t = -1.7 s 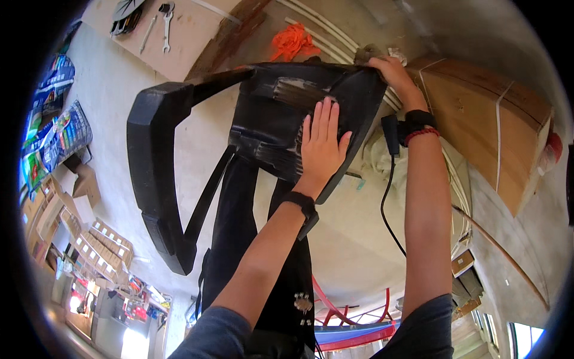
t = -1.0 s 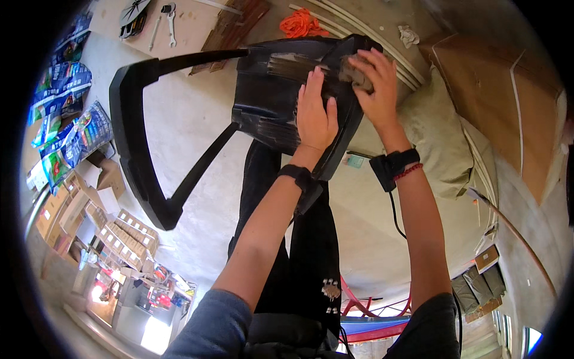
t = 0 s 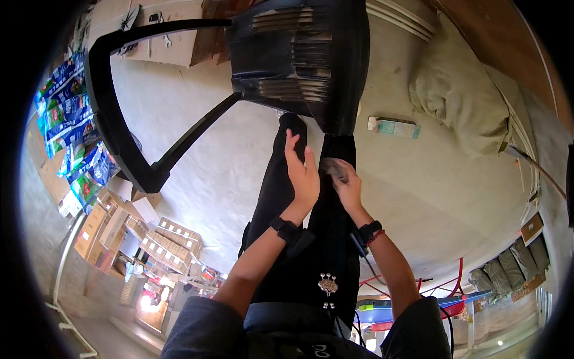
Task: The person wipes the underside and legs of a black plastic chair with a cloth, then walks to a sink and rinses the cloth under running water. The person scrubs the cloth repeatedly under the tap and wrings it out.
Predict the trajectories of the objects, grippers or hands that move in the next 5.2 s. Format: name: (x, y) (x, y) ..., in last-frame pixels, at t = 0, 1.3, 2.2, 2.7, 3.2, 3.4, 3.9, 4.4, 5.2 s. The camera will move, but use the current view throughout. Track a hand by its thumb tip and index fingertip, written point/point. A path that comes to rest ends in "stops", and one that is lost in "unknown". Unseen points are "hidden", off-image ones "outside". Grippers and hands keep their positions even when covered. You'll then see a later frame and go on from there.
gray-brown cleaning cloth: (335, 169) (324, 10) outside outside outside outside hidden hidden (262, 42)
left hand: (310, 148)/(300, 135) (337, 53)/(355, 48) (286, 102)/(249, 81) (292, 101)/(245, 82) (289, 97)/(247, 79) (290, 95)/(250, 76) (290, 101)/(254, 86) (291, 101)/(249, 87) (291, 135)/(270, 119)
right hand: (337, 175)/(337, 161) (317, 18)/outside (285, 2)/outside (258, 12)/(258, 12) outside (265, 4)/outside (236, 6)/outside (246, 20)/(242, 13) (254, 48)/(261, 34)

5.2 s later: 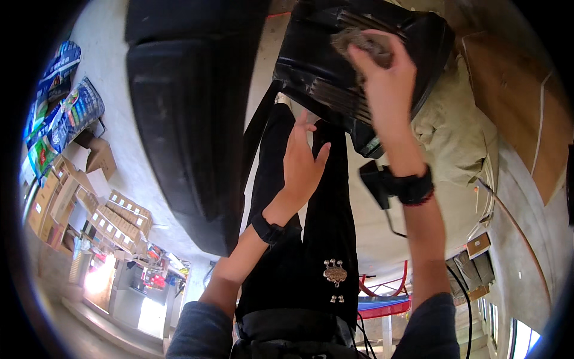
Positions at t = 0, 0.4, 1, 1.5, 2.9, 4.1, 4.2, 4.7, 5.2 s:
gray-brown cleaning cloth: (362, 48) (288, 72) (259, 68) (287, 130) (309, 142) (343, 83) (341, 86) (325, 65) (395, 57)
left hand: (325, 145)/(311, 123) (280, 127)/(275, 117) (275, 98)/(236, 76) (275, 99)/(242, 65) (300, 142)/(295, 148) (340, 125)/(343, 71) (337, 120)/(338, 69) (327, 92)/(318, 42) (374, 81)/(387, 44)
right hand: (351, 49)/(363, 37) (281, 85)/(285, 64) (269, 77)/(270, 56) (286, 141)/(296, 121) (309, 151)/(320, 136) (349, 105)/(353, 77) (343, 99)/(351, 74) (317, 75)/(337, 65) (395, 74)/(401, 44)

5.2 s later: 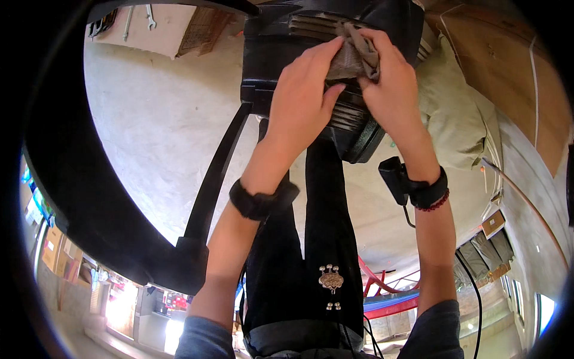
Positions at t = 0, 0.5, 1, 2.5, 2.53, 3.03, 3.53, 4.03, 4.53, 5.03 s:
gray-brown cleaning cloth: (355, 54) (368, 56) (323, 42) (303, 53) (319, 50) (308, 44) (347, 105) (329, 91) (319, 88) (285, 85)
left hand: (338, 85)/(341, 42) (345, 56)/(355, 32) (310, 45)/(317, 26) (283, 70)/(276, 65) (296, 69)/(291, 63) (289, 64)/(285, 60) (318, 116)/(318, 111) (309, 98)/(312, 89) (296, 95)/(300, 83) (266, 96)/(263, 86)
right hand: (361, 72)/(359, 37) (381, 75)/(376, 43) (338, 49)/(338, 28) (322, 69)/(331, 38) (337, 69)/(348, 39) (315, 64)/(328, 40) (356, 119)/(364, 96) (340, 108)/(351, 88) (334, 101)/(342, 91) (302, 100)/(311, 90)

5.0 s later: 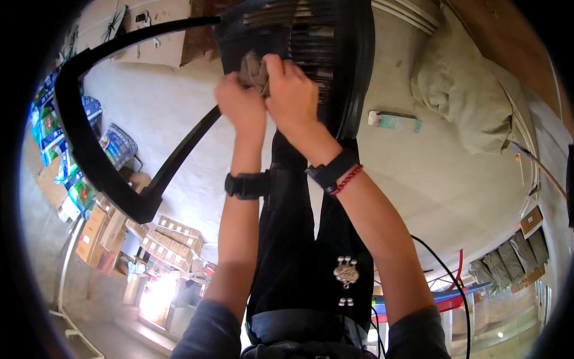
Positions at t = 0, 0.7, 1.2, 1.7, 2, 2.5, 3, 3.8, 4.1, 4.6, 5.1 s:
gray-brown cleaning cloth: (255, 74) (408, 198) (399, 300) (164, 297) (162, 291) (150, 279) (175, 296) (191, 301) (202, 304) (212, 307) (214, 304)
left hand: (245, 87)/(242, 79) (365, 226)/(368, 194) (246, 290)/(213, 264) (178, 305)/(159, 287) (168, 294)/(162, 288) (150, 282)/(154, 279) (174, 292)/(179, 294) (189, 299)/(193, 300) (202, 302)/(205, 304) (213, 306)/(214, 307) (214, 304)/(216, 305)
right hand: (268, 84)/(270, 72) (402, 208)/(420, 183) (392, 303)/(416, 299) (167, 307)/(159, 292) (166, 298)/(160, 287) (151, 281)/(148, 274) (174, 299)/(174, 299) (188, 302)/(189, 301) (198, 304)/(200, 304) (209, 307)/(210, 308) (211, 304)/(212, 304)

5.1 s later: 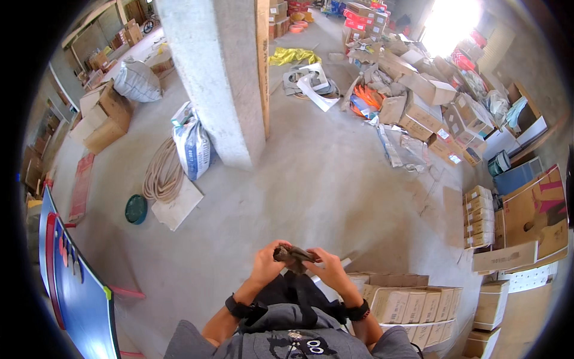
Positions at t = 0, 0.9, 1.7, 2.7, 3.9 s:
gray-brown cleaning cloth: (294, 257) (316, 72) (300, 31) (267, 8) outside
left hand: (291, 260)/(288, 247) (312, 73)/(312, 68) (297, 28)/(298, 27) (266, 8)/(264, 7) outside
right hand: (308, 263)/(309, 252) (323, 74)/(324, 73) (303, 34)/(304, 34) (270, 8)/(270, 8) outside

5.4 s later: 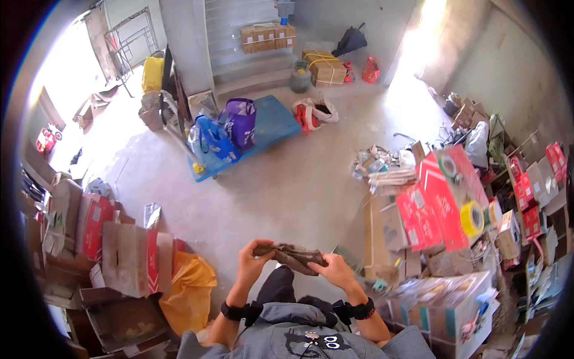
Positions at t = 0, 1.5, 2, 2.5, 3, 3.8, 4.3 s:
gray-brown cleaning cloth: (291, 257) (387, 72) (381, 52) (367, 36) (361, 32) (338, 23) (321, 15)
left hand: (273, 254)/(271, 244) (381, 65)/(381, 64) (375, 50)/(375, 49) (361, 36)/(360, 35) (358, 29)/(358, 28) (336, 23)/(335, 23) (318, 15)/(317, 14)
right hand: (311, 265)/(315, 261) (392, 78)/(392, 79) (386, 54)/(388, 56) (371, 38)/(372, 38) (363, 33)/(364, 35) (340, 22)/(340, 24) (324, 16)/(324, 17)

